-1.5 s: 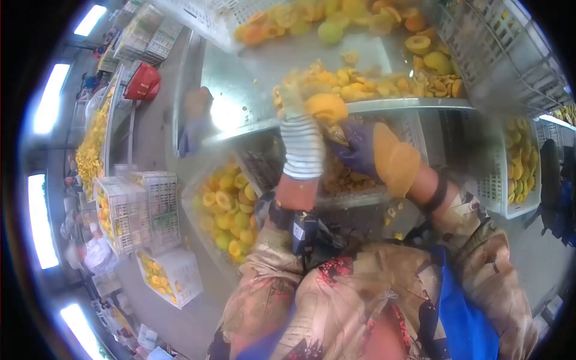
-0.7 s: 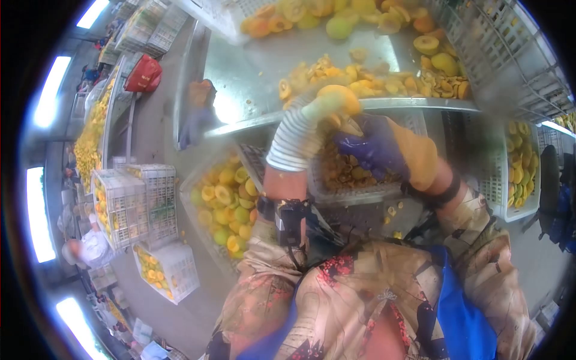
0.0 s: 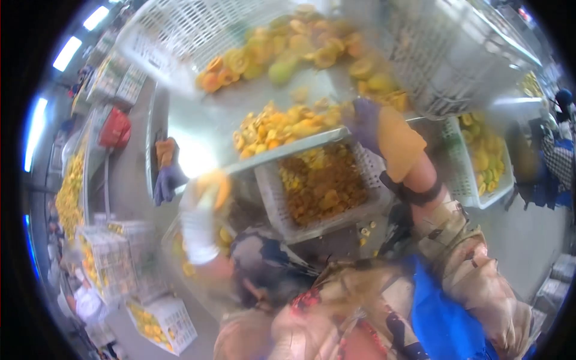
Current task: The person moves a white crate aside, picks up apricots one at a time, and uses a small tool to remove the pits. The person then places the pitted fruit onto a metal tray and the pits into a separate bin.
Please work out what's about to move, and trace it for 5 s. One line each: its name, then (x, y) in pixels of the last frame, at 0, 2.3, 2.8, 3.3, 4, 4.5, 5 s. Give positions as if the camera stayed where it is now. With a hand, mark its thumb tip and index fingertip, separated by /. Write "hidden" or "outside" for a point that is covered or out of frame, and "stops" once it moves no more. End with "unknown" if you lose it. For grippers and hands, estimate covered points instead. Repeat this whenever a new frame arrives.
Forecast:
white slotted plastic crate: (203, 31) (203, 31) (203, 31) (203, 31) (230, 6) outside (211, 41)
small pitting tool: (347, 112) hidden hidden hidden (298, 25) hidden hidden

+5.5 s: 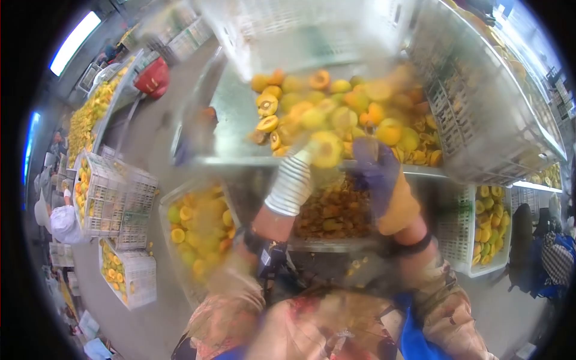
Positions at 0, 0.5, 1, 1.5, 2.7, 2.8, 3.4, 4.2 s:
small pitting tool: hidden (338, 161) (329, 168) (337, 154) (331, 165) (327, 167) stops
yellow-green apricot half: (325, 148) (317, 152) (317, 155) (326, 148) (320, 156) (320, 156) (308, 156) (317, 154)
left hand: (317, 135)/(333, 133) (298, 129)/(314, 121) (317, 142)/(318, 139) (300, 122)/(326, 123) (317, 143)/(322, 134) (318, 146)/(318, 134) (307, 148)/(308, 135) (316, 143)/(315, 134)
right hand: (355, 155)/(353, 148) (330, 171)/(342, 169) (322, 176)/(332, 178) (339, 157)/(343, 172) (331, 176)/(341, 173) (331, 179)/(338, 175) (327, 200)/(329, 192) (329, 193)/(330, 171)

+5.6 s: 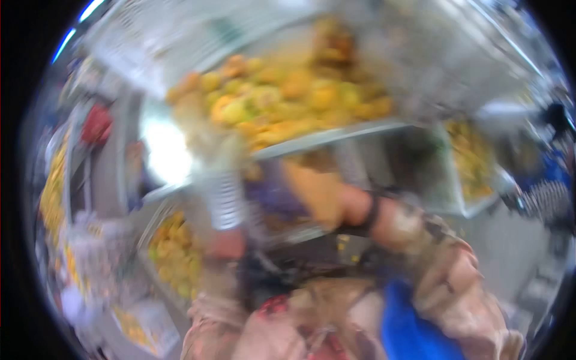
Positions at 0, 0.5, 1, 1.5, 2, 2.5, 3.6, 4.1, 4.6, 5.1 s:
small pitting tool: (251, 170) (253, 174) (258, 167) (262, 162) (264, 170) (265, 164) (261, 169) (265, 170) (269, 166) (267, 157)
yellow-green apricot half: hidden hidden hidden (249, 154) (251, 150) (254, 149) (249, 157) (247, 158) (253, 152) (250, 140)
left hand: (234, 143)/(236, 142) (234, 143)/(236, 137) (237, 144)/(242, 141) (241, 137)/(245, 129) (259, 137)/(257, 134) (247, 135)/(249, 126) (250, 144)/(251, 133) (233, 138)/(254, 138) (254, 139)/(260, 138) (240, 125)/(251, 119)
right hand: (281, 208)/(262, 187) (291, 220)/(274, 206) (272, 198)/(271, 185) (265, 172)/(275, 160) (258, 179)/(269, 177) (268, 176)/(270, 164) (262, 182)/(275, 173) (260, 183)/(271, 173) (270, 171)/(281, 164) (255, 162)/(260, 165)

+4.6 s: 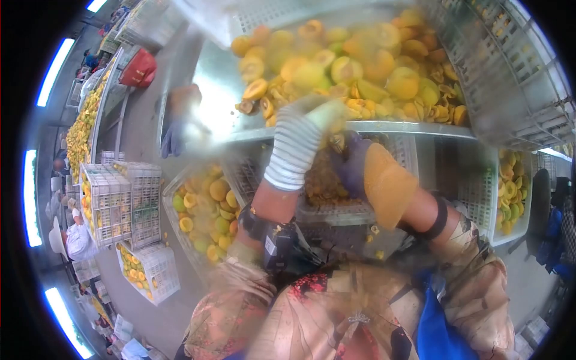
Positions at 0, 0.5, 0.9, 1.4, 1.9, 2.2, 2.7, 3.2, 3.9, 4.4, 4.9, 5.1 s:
small pitting tool: (337, 141) (344, 131) (340, 132) (328, 132) (339, 127) (332, 123) (326, 137) (328, 142) (332, 139) (328, 134) (346, 125) (333, 129)
yellow-green apricot half: (330, 121) (333, 108) (325, 119) (313, 115) (303, 108) (309, 116) (316, 107) (319, 119) (327, 112) (308, 116) (327, 113) (311, 113)
left hand: (336, 108)/(340, 109) (329, 89)/(336, 87) (320, 93)/(330, 92) (296, 85)/(306, 82) (272, 79)/(299, 72) (294, 97)/(306, 86) (305, 101)/(310, 93) (305, 108)/(314, 102) (325, 97)/(335, 100) (306, 98)/(308, 90) (320, 89)/(348, 81) (298, 84)/(321, 80)
right hand: (338, 147)/(349, 142) (332, 133)/(333, 138) (330, 147)/(330, 157) (319, 142)/(327, 129) (330, 148)/(330, 135) (329, 137)/(344, 134) (313, 141)/(326, 146) (315, 153)/(337, 147) (324, 146)/(325, 145) (323, 149)/(333, 136) (339, 131)/(346, 118) (333, 153)/(329, 158)

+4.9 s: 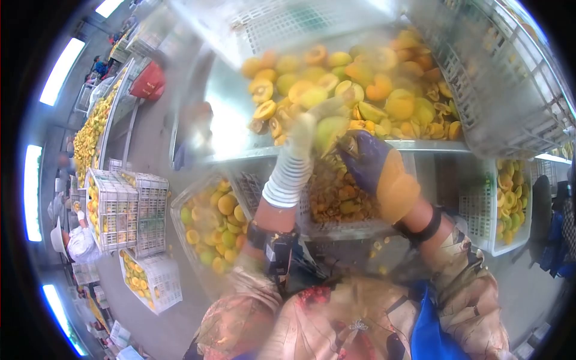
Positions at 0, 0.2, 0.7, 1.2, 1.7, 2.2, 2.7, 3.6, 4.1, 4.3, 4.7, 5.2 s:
small pitting tool: (347, 144) (335, 148) (333, 166) (348, 151) (341, 152) (324, 138) (323, 149) (330, 147) (353, 145) (351, 137) (340, 139) (334, 138)
yellow-green apricot half: (330, 134) (316, 134) (310, 143) (329, 134) (277, 124) (304, 128) (311, 132) (312, 131) (325, 123) (309, 120) (319, 131) (318, 126)
left hand: (324, 114)/(348, 105) (305, 109)/(325, 105) (286, 150)/(302, 90) (332, 139)/(333, 101) (253, 105)/(285, 101) (307, 114)/(296, 104) (297, 119)/(300, 112) (306, 126)/(304, 107) (336, 142)/(323, 92) (276, 97)/(317, 101) (297, 102)/(312, 104) (298, 109)/(315, 103)
right hand: (341, 149)/(348, 138) (335, 168)/(332, 173) (351, 186)/(349, 151) (352, 168)/(352, 140) (335, 169)/(339, 150) (322, 154)/(333, 151) (318, 157)/(336, 160) (324, 157)/(329, 153) (347, 149)/(340, 171) (341, 148)/(342, 151) (338, 152)/(354, 147) (332, 154)/(346, 148)

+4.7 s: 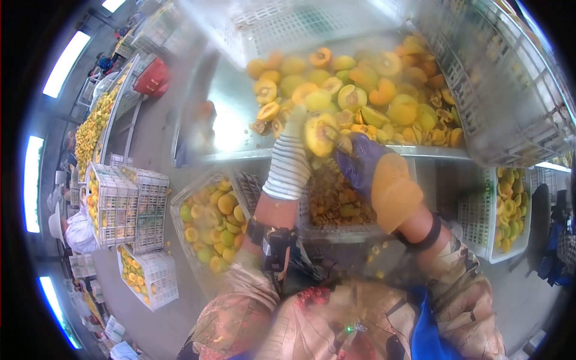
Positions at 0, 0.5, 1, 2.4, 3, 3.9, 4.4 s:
small pitting tool: (342, 142) (337, 141) (325, 147) (324, 159) (322, 178) (443, 113) (409, 132)
yellow-green apricot half: (321, 134) (321, 129) (315, 134) (320, 141) (290, 142) hidden hidden
left hand: (301, 104)/(316, 107) (302, 112)/(319, 106) (304, 117)/(313, 108) (308, 117)/(323, 116) (269, 124)/(289, 119) (289, 122)/(284, 107) (282, 106)/(295, 91)
right hand: (340, 156)/(356, 151) (333, 157)/(347, 151) (322, 159)/(336, 160) (318, 170)/(328, 160) (331, 183)/(335, 173) (427, 114)/(424, 118) (394, 131)/(391, 137)

